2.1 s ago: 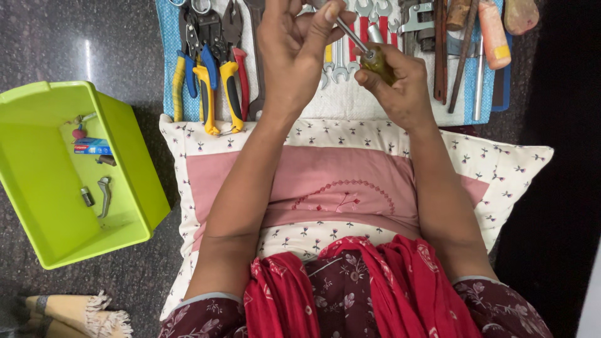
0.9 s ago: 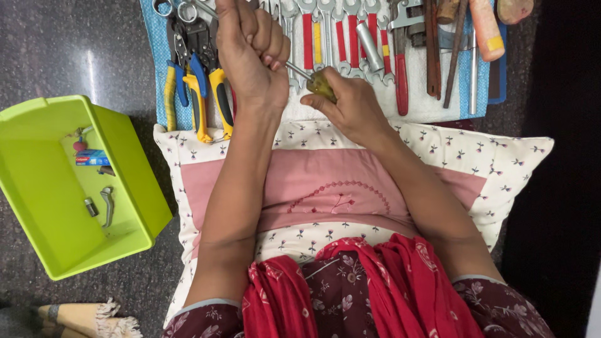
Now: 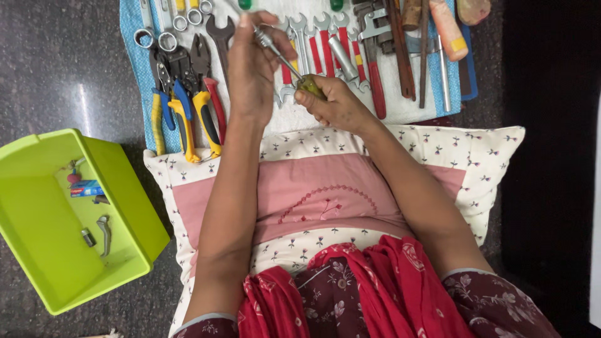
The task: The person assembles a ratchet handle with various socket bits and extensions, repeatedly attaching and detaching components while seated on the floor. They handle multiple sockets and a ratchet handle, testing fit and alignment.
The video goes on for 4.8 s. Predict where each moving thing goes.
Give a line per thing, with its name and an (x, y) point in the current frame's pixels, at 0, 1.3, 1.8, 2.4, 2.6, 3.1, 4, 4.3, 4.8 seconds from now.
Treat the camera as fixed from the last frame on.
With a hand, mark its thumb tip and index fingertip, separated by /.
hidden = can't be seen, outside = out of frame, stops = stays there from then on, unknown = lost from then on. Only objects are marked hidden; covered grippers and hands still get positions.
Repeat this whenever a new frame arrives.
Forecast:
yellow-handled socket driver with extension: (304, 83) (304, 83) (296, 55) (391, 16) (389, 18) (310, 87) (311, 83) (305, 86) (302, 106)
thin metal rod: (233, 8) hidden hidden (198, 18) (179, 19) hidden hidden hidden (147, 35)
left hand: (239, 19)/(273, 21) (269, 12)/(291, 13) (292, 31)/(301, 30) (243, 14)/(262, 1) (204, 10)/(226, 7) (116, 30)/(164, 36) (98, 44)/(132, 46) (97, 45)/(141, 50) (110, 27)/(160, 37)
right hand: (296, 97)/(302, 103) (302, 92)/(300, 106) (298, 83)/(297, 62) (460, 9)/(443, 8) (450, 10)/(432, 6) (312, 104)/(331, 101) (318, 97)/(316, 80) (308, 102)/(307, 85) (308, 119)/(302, 119)

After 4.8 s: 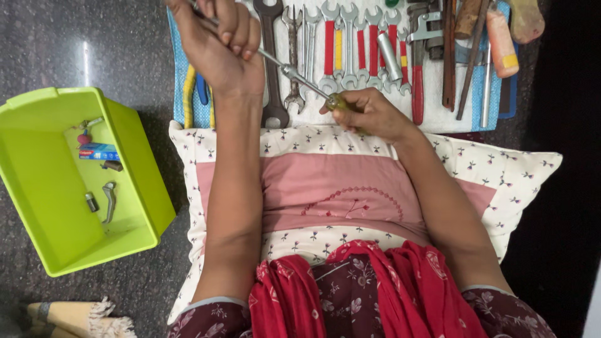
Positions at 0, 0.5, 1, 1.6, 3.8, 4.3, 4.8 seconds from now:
yellow-handled socket driver with extension: (334, 101) (343, 79) (370, 50) (362, 59) (365, 66) stops
thin metal rod: (195, 6) (255, 13) (289, 18) (294, 21) (319, 44) (321, 53) (315, 49)
left hand: outside/(207, 10) outside (297, 53)/(297, 44) (301, 48)/(301, 50) (331, 48)/(324, 36) (328, 60)/(321, 51) (324, 53)/(319, 44)
right hand: (335, 116)/(326, 115) (347, 87)/(338, 100) (368, 68)/(375, 36) (358, 74)/(369, 46) unknown

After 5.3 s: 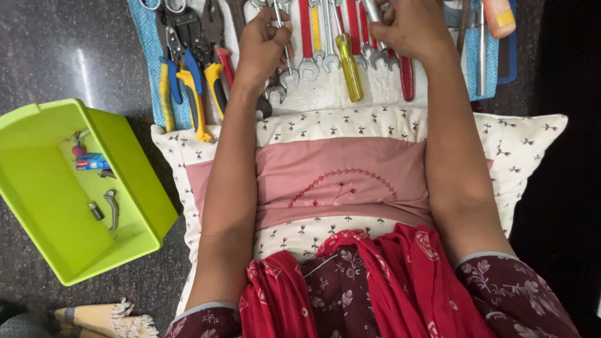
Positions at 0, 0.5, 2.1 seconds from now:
yellow-handled socket driver with extension: (345, 45) (345, 46) (313, 55)
left hand: (289, 25)/(289, 19) (287, 16)/(286, 26) (286, 21)/(285, 32)
right hand: (375, 29)/(385, 16) (333, 51)/(350, 27) outside

